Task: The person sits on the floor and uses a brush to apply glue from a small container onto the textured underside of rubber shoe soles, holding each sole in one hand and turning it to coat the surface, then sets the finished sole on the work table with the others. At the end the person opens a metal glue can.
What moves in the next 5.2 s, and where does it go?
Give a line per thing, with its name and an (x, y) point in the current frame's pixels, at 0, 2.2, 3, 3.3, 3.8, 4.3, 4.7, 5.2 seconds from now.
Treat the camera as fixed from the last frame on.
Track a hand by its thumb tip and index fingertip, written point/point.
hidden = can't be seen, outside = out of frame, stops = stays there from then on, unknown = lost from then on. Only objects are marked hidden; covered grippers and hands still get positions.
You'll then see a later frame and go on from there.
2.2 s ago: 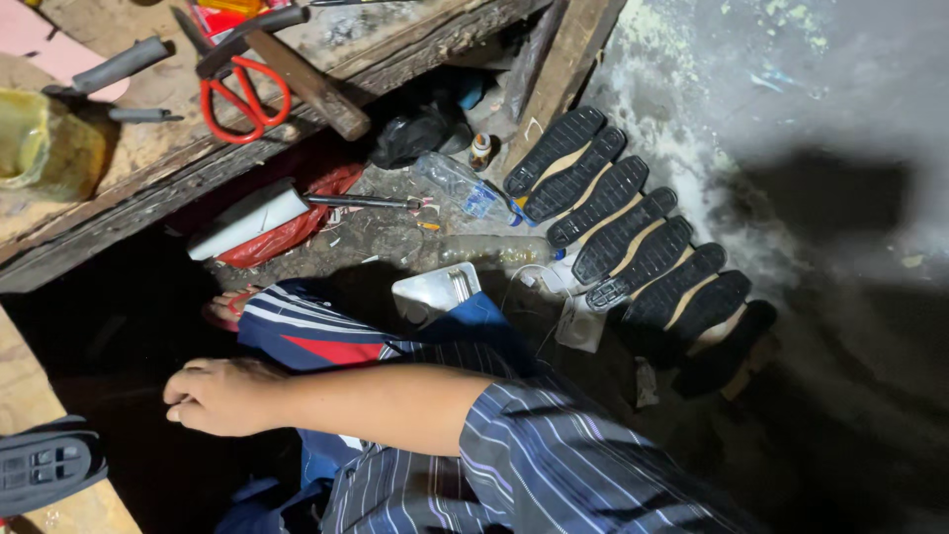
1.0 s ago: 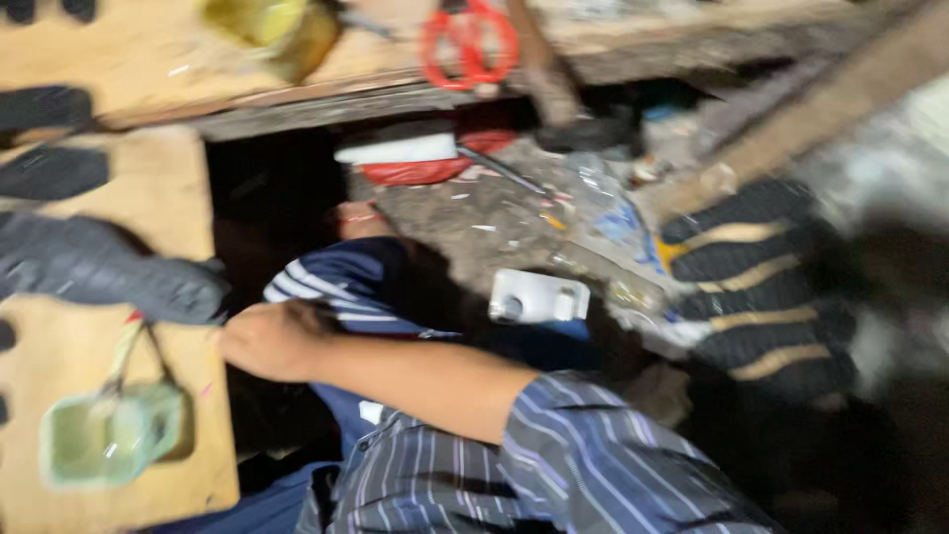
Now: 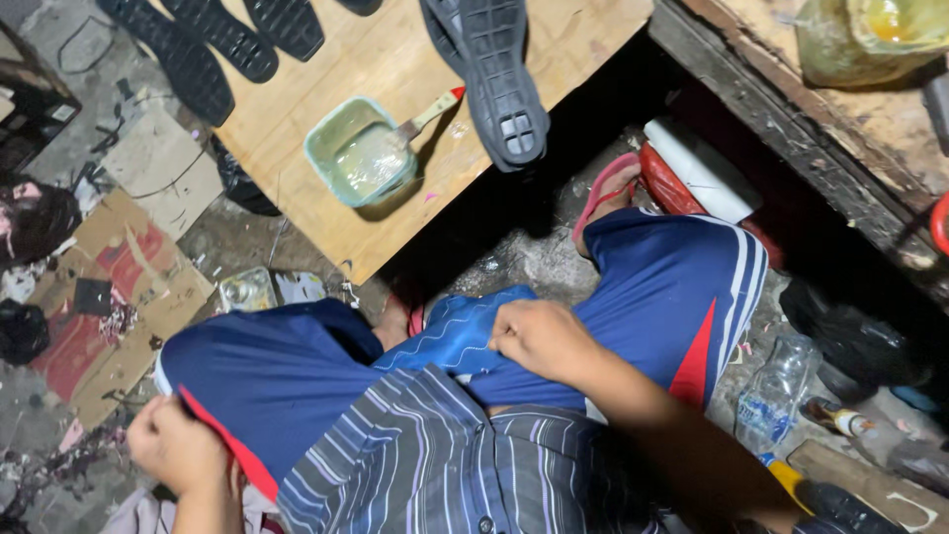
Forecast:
black rubber shoe sole: (497, 67) hidden (187, 372) (200, 363) (220, 337) (261, 331) (260, 344) (255, 335)
glue brush with red-tipped cream handle: (420, 120) (420, 120) (420, 120) (420, 120) (420, 120) (422, 129) (425, 118) (420, 159)
left hand: (161, 396)/(156, 386) (249, 465)/(257, 458) (161, 360)/(224, 316) (161, 358)/(224, 310) (170, 328)/(262, 292) (213, 327)/(292, 292) (217, 325)/(286, 290) (220, 302)/(311, 280)

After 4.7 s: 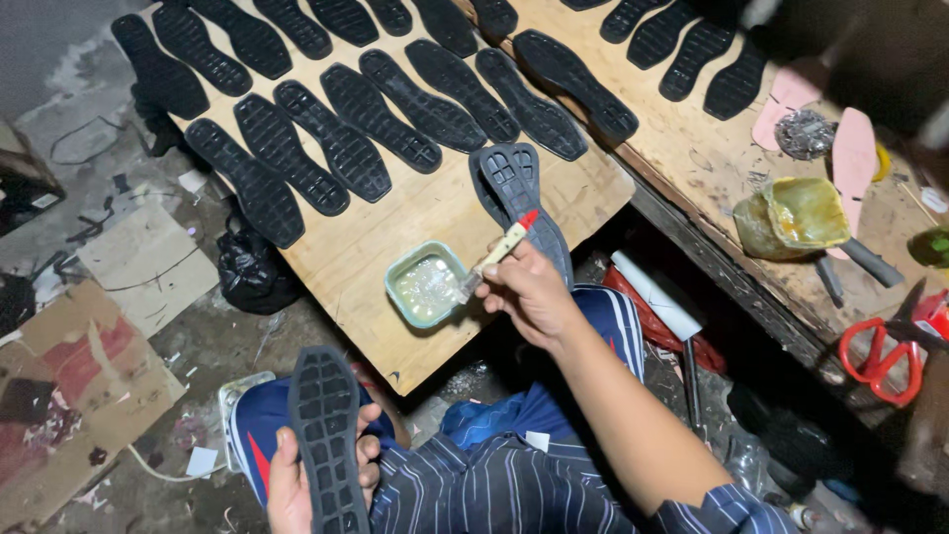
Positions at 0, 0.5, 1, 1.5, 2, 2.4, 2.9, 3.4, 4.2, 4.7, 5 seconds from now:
black rubber shoe sole: (329, 449) (344, 439) (373, 389) (360, 388) (337, 384) (354, 333) (343, 318) (355, 314) (332, 320) (318, 319) (277, 345)
glue brush with red-tipped cream handle: (497, 255) (494, 286) (420, 289) (438, 271) (527, 276) (455, 369) (427, 392) (423, 411) (446, 409) (418, 457) (461, 281)
left hand: (279, 431)/(342, 394) (296, 409)/(376, 385) (333, 353)/(399, 335) (314, 360)/(384, 331) (277, 367)/(337, 326) (307, 334)/(373, 294) (299, 329)/(358, 284) (310, 325)/(363, 279) (278, 321)/(343, 274) (262, 325)/(321, 275) (236, 376)/(283, 324)
right hand: (491, 268)/(488, 253) (491, 295)/(485, 278) (431, 297)/(412, 286) (439, 284)/(436, 268) (530, 267)/(518, 268) (456, 378)/(444, 359) (430, 402)/(419, 389) (428, 422)/(415, 408) (440, 422)/(426, 407) (421, 464)/(411, 445) (456, 296)/(450, 278)

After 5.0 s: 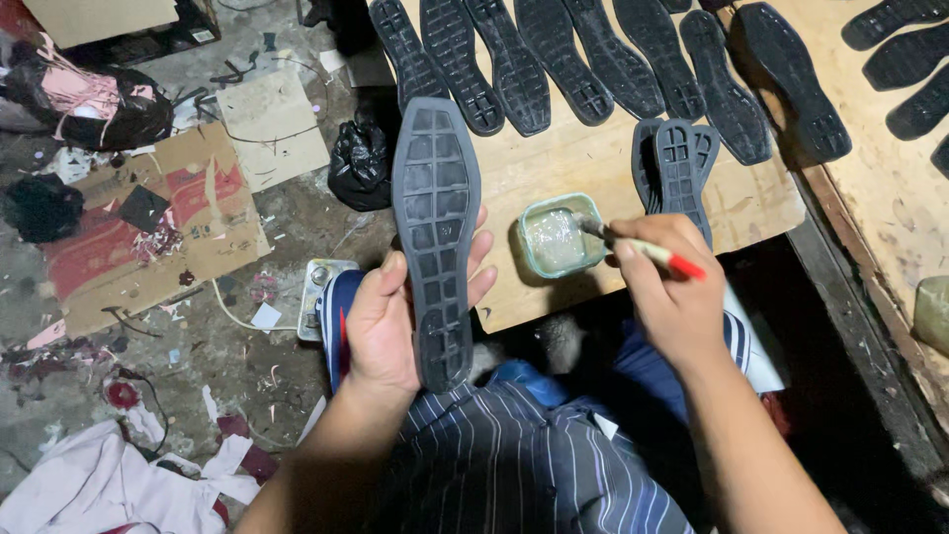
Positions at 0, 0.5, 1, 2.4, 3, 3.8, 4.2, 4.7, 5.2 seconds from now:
black rubber shoe sole: (437, 242) (450, 296) (446, 312) (512, 324) (476, 333) (369, 335) (377, 347) (416, 366) (454, 378)
glue brush with red-tipped cream handle: (638, 246) (577, 239) (628, 272) (588, 348) (630, 304) (583, 230) (562, 237) (620, 246) (612, 310)
left hand: (396, 256)/(446, 224) (419, 288)/(458, 249) (394, 262)/(466, 234) (438, 260)/(531, 223) (375, 264)/(505, 235) (307, 279)/(420, 250) (316, 293)/(412, 263) (357, 291)/(469, 282) (407, 321)/(505, 282)
right hand: (614, 259)/(613, 239) (567, 245)/(578, 241) (641, 253)/(618, 255) (555, 354)/(559, 335) (602, 305)/(609, 279) (575, 237)/(574, 218) (559, 250)/(551, 234) (612, 254)/(612, 240) (595, 329)/(594, 316)

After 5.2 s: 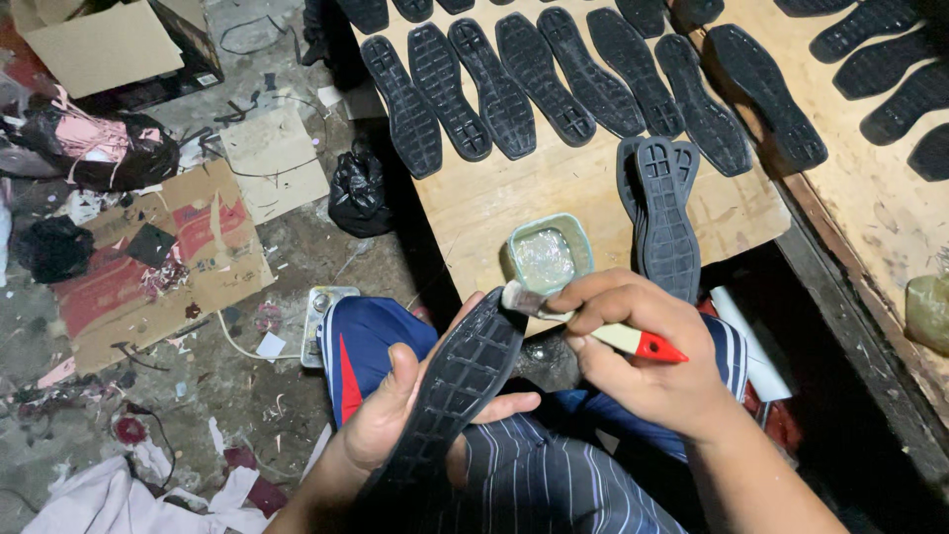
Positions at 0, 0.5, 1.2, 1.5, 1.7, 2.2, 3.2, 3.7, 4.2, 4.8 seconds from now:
black rubber shoe sole: (445, 398) (440, 394) (420, 381) (408, 373) (406, 375) (419, 365) (462, 365) (470, 342) (472, 344) (481, 337)
glue brush with red-tipped cream handle: (593, 325) (583, 327) (614, 276) (573, 250) (572, 251) (622, 251) (596, 294) (561, 358) (554, 414) (551, 401)
left hand: (395, 344)/(492, 302) (385, 348)/(482, 300) (362, 317)/(467, 305) (356, 313)/(441, 298) (355, 317)/(438, 301) (361, 312)/(450, 293) (392, 313)/(493, 298) (392, 289)/(494, 273) (392, 284)/(491, 265) (402, 270)/(496, 238)
right hand: (578, 344)/(576, 331) (570, 343)/(573, 328) (590, 288)/(590, 271) (563, 260)/(565, 242) (562, 261)/(568, 251) (616, 255)/(610, 244) (584, 308)/(592, 293) (552, 366)/(558, 349) (543, 429)/(539, 413) (549, 417)/(544, 397)

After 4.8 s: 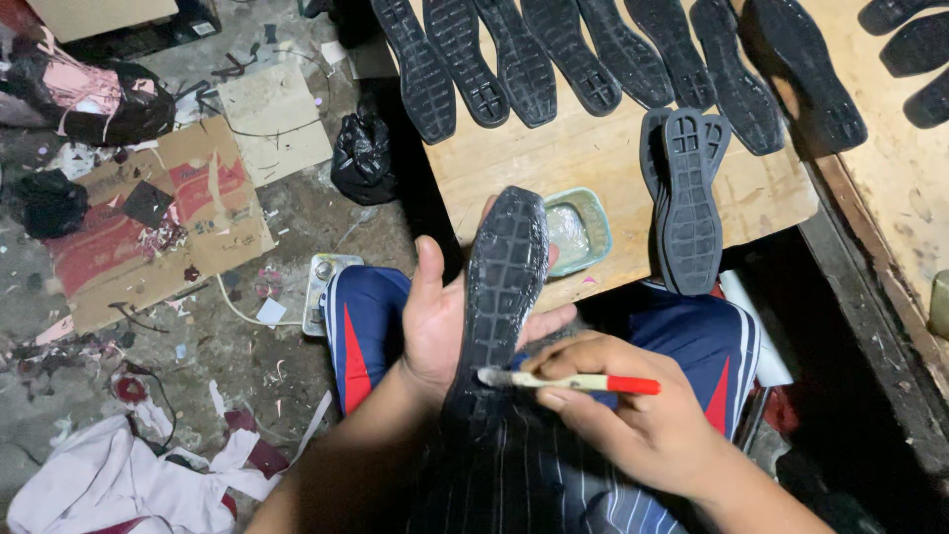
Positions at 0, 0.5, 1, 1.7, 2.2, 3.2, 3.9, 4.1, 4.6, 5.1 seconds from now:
black rubber shoe sole: (495, 311) (492, 339) (485, 349) (480, 352) (485, 356) (479, 343) (481, 317) (506, 328) (526, 295) (495, 263)
glue brush with red-tipped cream handle: (568, 381) (596, 311) (598, 312) (650, 254) (677, 258) (661, 281) (646, 374) (669, 381) (666, 426) (651, 426)
left hand: (415, 238)/(515, 208) (424, 250)/(520, 221) (430, 270)/(525, 239) (432, 277)/(536, 272) (442, 283)/(529, 257) (408, 297)/(507, 282) (401, 261)/(527, 264) (439, 271)/(533, 275) (460, 235)/(560, 229) (422, 206)/(517, 178)
right hand: (564, 398)/(560, 377) (569, 325)/(571, 312) (581, 301)/(595, 290) (635, 257)/(642, 243) (655, 261)/(665, 244) (617, 283)/(625, 263) (601, 364)/(622, 349) (620, 369)/(638, 356) (607, 402)/(615, 393) (600, 409)/(612, 397)

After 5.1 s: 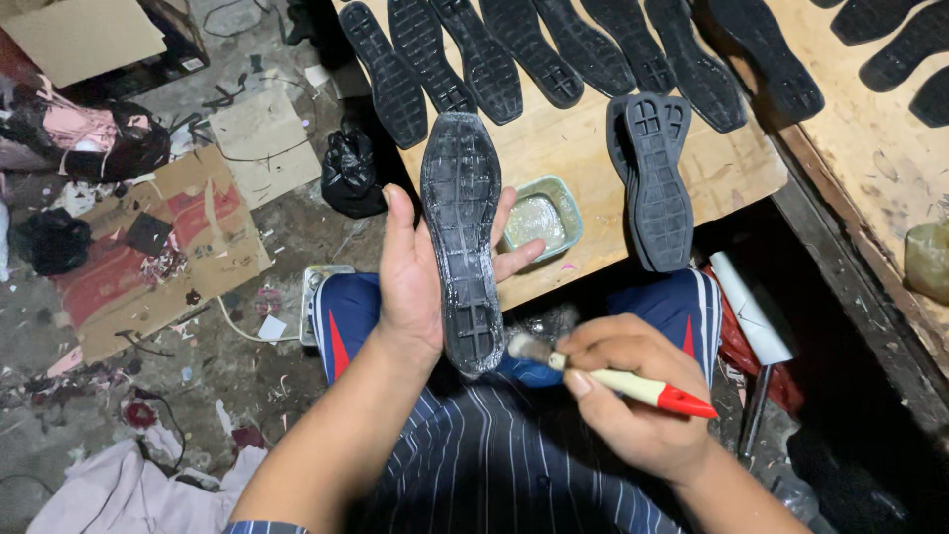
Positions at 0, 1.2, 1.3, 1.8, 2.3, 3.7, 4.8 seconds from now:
black rubber shoe sole: (463, 245) (494, 267) (507, 279) (488, 321) (456, 325) (464, 277) (559, 242)
glue brush with red-tipped cream handle: (611, 378) (534, 378) (541, 353) (609, 255) (630, 201) (609, 203) (609, 203)
left hand: (384, 193)/(477, 163) (409, 212)/(498, 175) (419, 221)/(512, 187) (409, 253)/(518, 238) (373, 262)/(485, 257) (429, 265)/(430, 228) (360, 233)/(386, 223)
right hand: (571, 375)/(579, 360) (508, 394)/(512, 372) (518, 371)/(519, 349) (587, 250)/(597, 232) (633, 188)/(629, 191) (501, 379)/(524, 285) (666, 340)/(650, 276)

